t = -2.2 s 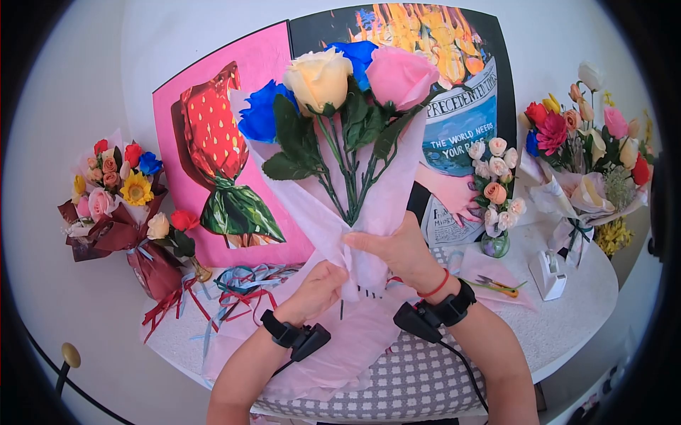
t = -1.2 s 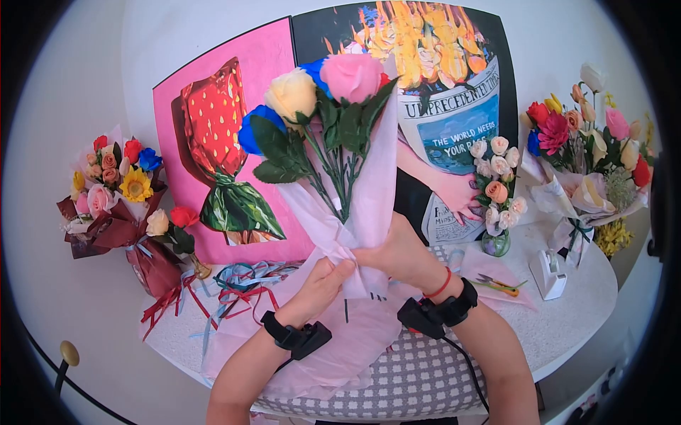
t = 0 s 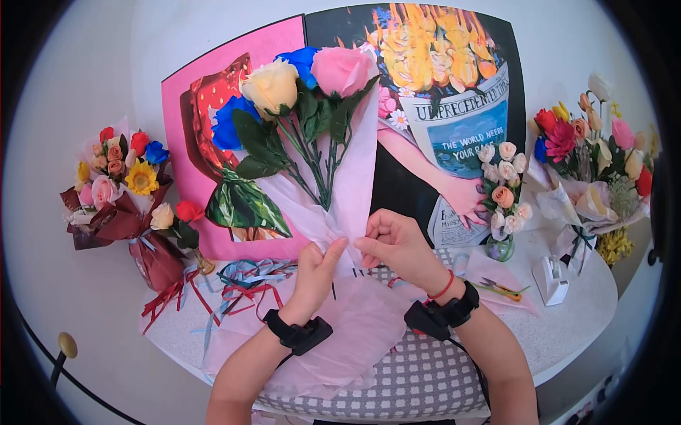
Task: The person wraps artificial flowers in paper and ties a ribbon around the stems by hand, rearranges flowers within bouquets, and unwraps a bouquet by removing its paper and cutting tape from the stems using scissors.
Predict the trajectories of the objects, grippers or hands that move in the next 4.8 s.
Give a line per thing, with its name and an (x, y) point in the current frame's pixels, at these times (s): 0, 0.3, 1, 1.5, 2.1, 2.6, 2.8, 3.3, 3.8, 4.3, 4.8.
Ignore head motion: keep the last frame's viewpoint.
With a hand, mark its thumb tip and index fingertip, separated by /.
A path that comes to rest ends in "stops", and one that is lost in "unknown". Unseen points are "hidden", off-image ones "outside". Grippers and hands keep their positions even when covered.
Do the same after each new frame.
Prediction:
rose bouquet wrapped in pink paper: (309, 154) (309, 150) (331, 202) (326, 181) (300, 167) (302, 156) (309, 156) (313, 155) (332, 164) (337, 167) (349, 169)
left hand: (340, 239)/(336, 260) (345, 243)/(337, 270) (344, 257)/(344, 247) (348, 260)/(353, 251) (345, 252)/(346, 250) (341, 246)/(349, 250) (346, 248)/(358, 257) (357, 257)/(365, 263) (361, 264)/(371, 268) (370, 270)/(378, 274) (370, 272)/(375, 272)
right hand: (358, 241)/(363, 239) (356, 242)/(367, 242) (356, 259)/(355, 244) (355, 260)/(360, 250) (354, 250)/(360, 244) (353, 252)/(350, 253) (356, 249)/(356, 253) (359, 243)/(358, 242) (352, 255)/(356, 244) (343, 253)/(350, 248) (350, 256)/(356, 252)

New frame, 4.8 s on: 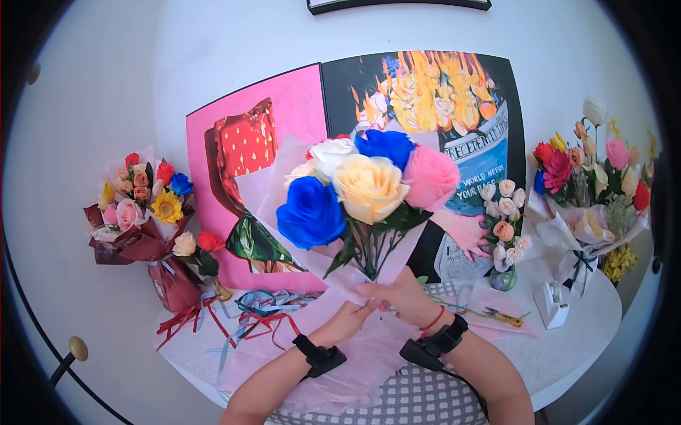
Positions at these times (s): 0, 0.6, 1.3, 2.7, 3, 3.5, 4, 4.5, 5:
rose bouquet wrapped in pink paper: (362, 212) (366, 213) hidden (404, 254) (401, 254) (383, 233) (354, 208) (359, 217) (348, 215)
right hand: (361, 288)/(367, 285) (373, 282)/(370, 265) (414, 279)/(409, 247) (489, 192)/(483, 184) (499, 184)/(495, 179) (498, 189)/(494, 196) (448, 214)/(441, 218) (442, 221)/(441, 229) (442, 220)/(434, 217)

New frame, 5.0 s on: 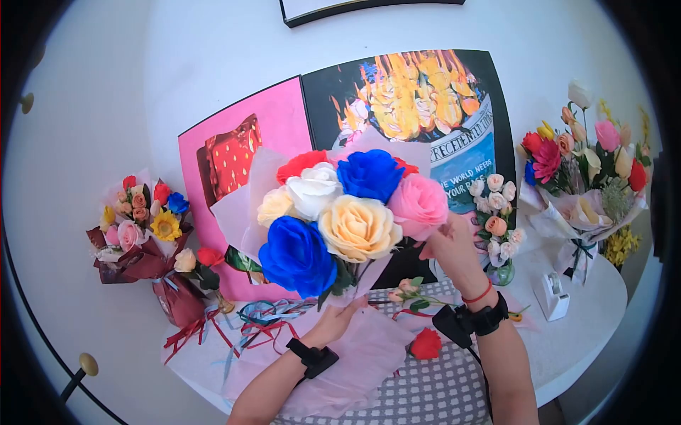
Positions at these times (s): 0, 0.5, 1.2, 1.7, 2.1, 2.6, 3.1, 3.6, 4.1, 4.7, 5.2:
rose bouquet wrapped in pink paper: (335, 223) (304, 210) (294, 210) (318, 206) (322, 213) (315, 219) (316, 229) (248, 226) (203, 242) (211, 250) (258, 251)
red ribbon with gold lettering: (413, 312) (413, 312) (413, 312) (413, 312) (413, 312) (413, 312) (413, 312) (413, 312) (413, 312) (413, 312) (368, 320)
loose pink wrapping paper sheet: (349, 356) (349, 356) (349, 356) (349, 356) (349, 356) (349, 356) (349, 356) (349, 356) (312, 342) (308, 345) (308, 345)
left hand: (359, 297)/(364, 305) (349, 281)/(355, 284) (346, 287)/(357, 275) (361, 294)/(375, 284) (360, 293)/(378, 290) (355, 292)/(366, 298) (361, 283)/(366, 293) (287, 266)/(293, 272) (238, 276)/(246, 282) (237, 282)/(244, 292) (286, 288)/(294, 297)
right hand: (422, 222)/(416, 219) (411, 245)/(410, 249) (349, 315)/(350, 302) (351, 317)/(340, 302) (351, 316)/(342, 319) (349, 322)/(354, 338) (360, 325)/(359, 332) (430, 313)/(430, 313) (369, 311)/(359, 302) (344, 300)/(340, 295) (405, 316)/(400, 314)

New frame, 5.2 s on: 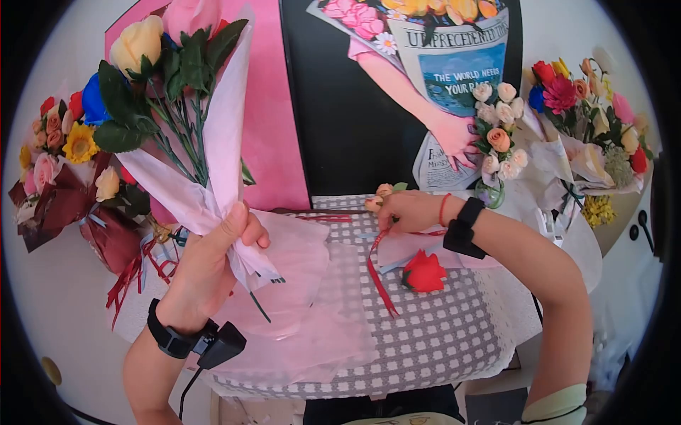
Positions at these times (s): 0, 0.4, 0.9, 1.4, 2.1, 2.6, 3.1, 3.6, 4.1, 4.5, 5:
rose bouquet wrapped in pink paper: (186, 136) (249, 118) (235, 99) (244, 110) (282, 101) (273, 103) (248, 106) (210, 98) (223, 93) (237, 75) (314, 92)
red ribbon with gold lettering: (375, 246) (437, 150) (444, 139) (386, 164) (420, 153) (473, 123) (474, 149) (381, 161) (462, 132) (395, 174) (443, 202)
left hand: (236, 200)/(248, 213) (298, 194)/(306, 208) (293, 177)/(302, 193) (311, 187)/(315, 173) (340, 194)/(341, 185) (340, 175)/(354, 183) (336, 140)/(365, 161) (294, 112)/(336, 135) (307, 114)/(357, 139) (349, 133)/(388, 157) (397, 172)/(413, 189)
right hand: (392, 234)/(385, 230) (400, 160)/(398, 170) (397, 91)/(400, 118) (362, 179)/(384, 179) (356, 199)/(379, 212) (352, 188)/(367, 191) (366, 298)/(369, 289) (380, 251)/(380, 238) (359, 256)/(349, 243) (389, 217)/(389, 207) (424, 163)/(430, 161)

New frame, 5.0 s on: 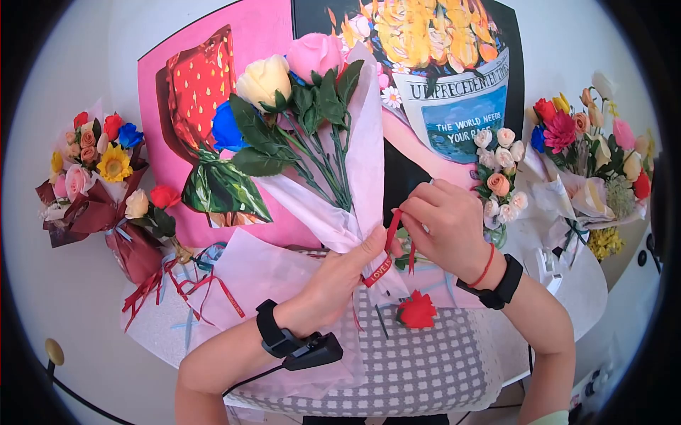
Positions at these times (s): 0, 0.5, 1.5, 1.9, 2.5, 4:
rose bouquet wrapped in pink paper: (317, 157) (303, 161) (290, 285) (292, 284) (292, 283) (302, 277)
red ribbon with gold lettering: (383, 260) (368, 265) (345, 335) (340, 340) (332, 336) (207, 170)
left hand: (381, 227)/(398, 239) (362, 230)/(377, 249) (335, 314)/(353, 321) (336, 311)/(353, 320) (328, 308)/(346, 319) (351, 309)/(356, 324)
right hand: (410, 216)/(414, 215) (388, 271)/(393, 257) (341, 349)/(349, 325) (348, 337)/(347, 321) (353, 313)/(350, 314) (221, 155)/(242, 170)

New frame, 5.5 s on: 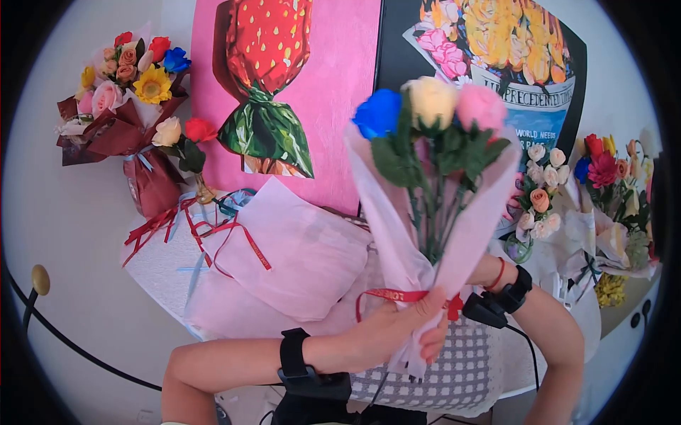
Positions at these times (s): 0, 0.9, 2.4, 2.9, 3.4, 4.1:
rose bouquet wrapped in pink paper: (431, 202) (402, 193) (398, 175) (396, 168) (403, 170) (378, 229)
red ribbon with gold lettering: (402, 295) (396, 276) (411, 234) (405, 232) (426, 238) (396, 271)
left hand: (439, 283)/(430, 330) (431, 262)/(428, 299) (431, 228)/(439, 251) (416, 215)/(432, 251) (385, 207)/(411, 268) (360, 253)/(405, 296)
right hand: (423, 266)/(415, 255) (442, 278)/(435, 269) (434, 221)/(438, 232) (441, 226)/(442, 234) (461, 229)/(458, 242) (445, 250)/(428, 262)

